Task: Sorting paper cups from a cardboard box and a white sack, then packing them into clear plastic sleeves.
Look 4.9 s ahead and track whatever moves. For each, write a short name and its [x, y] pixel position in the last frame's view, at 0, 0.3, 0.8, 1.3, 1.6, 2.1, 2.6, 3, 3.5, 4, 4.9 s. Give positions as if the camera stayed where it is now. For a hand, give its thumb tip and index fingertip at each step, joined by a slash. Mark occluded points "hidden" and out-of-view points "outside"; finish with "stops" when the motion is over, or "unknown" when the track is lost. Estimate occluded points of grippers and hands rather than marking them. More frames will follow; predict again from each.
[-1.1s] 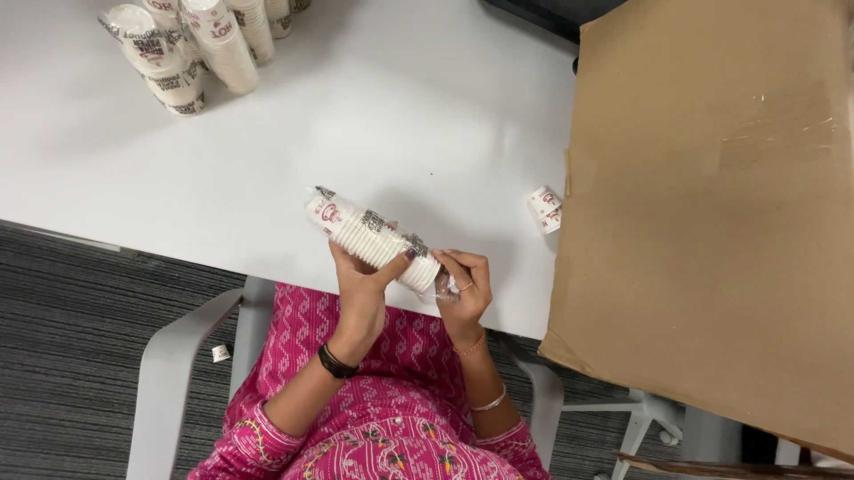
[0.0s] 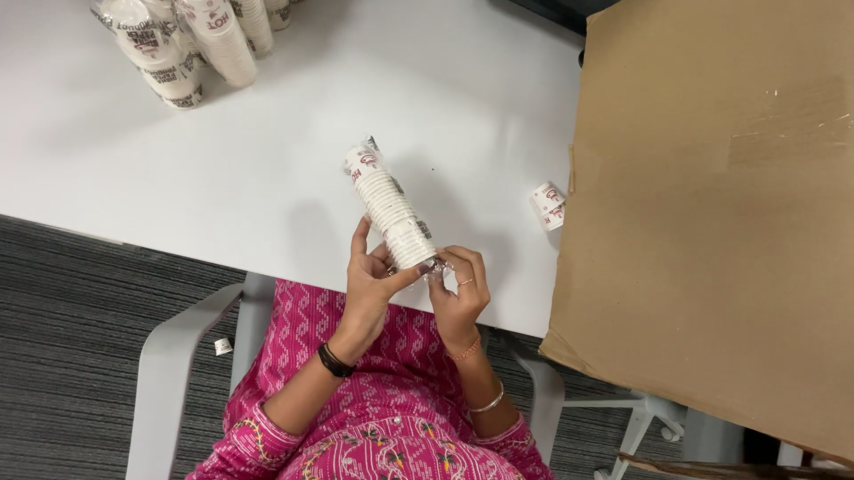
stack of paper cups in a clear plastic sleeve: [391, 212] [403, 205] [411, 202] [430, 225] [446, 235] [448, 237] [437, 223] [429, 224] [431, 220] [428, 214] [437, 225]
left hand: [419, 269]/[369, 218] [414, 263]/[387, 221] [404, 245]/[402, 246] [429, 262]/[439, 234] [446, 263]/[451, 238] [455, 261]/[462, 222] [446, 244]/[457, 214] [441, 243]/[459, 222] [442, 241]/[456, 217] [437, 238]/[453, 214] [460, 253]/[437, 236]
right hand: [434, 262]/[442, 252] [436, 255]/[438, 246] [433, 252]/[439, 246] [459, 256]/[460, 243] [456, 258]/[472, 251] [460, 265]/[463, 266] [454, 268]/[456, 269] [450, 262]/[466, 271] [446, 263]/[459, 268] [444, 262]/[458, 269] [512, 267]/[528, 271]

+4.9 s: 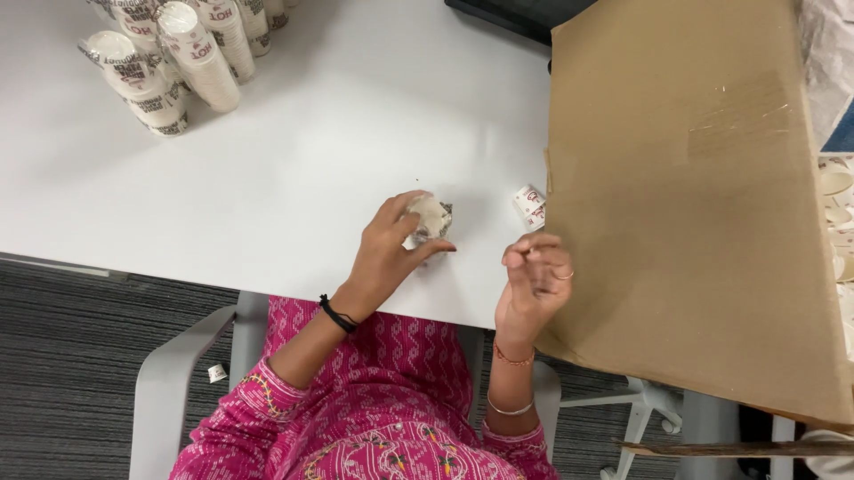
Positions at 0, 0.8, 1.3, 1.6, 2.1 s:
stack of paper cups in a clear plastic sleeve: [426, 223] [426, 259] [417, 286] [409, 287] [417, 263]
left hand: [449, 249]/[426, 233] [428, 213]/[418, 175] [410, 236]/[431, 237] [410, 224]/[421, 247] [420, 288]/[425, 226]
right hand: [500, 258]/[516, 260] [433, 258]/[459, 210] [442, 255]/[440, 234] [431, 241]/[430, 264] [444, 226]/[414, 228]

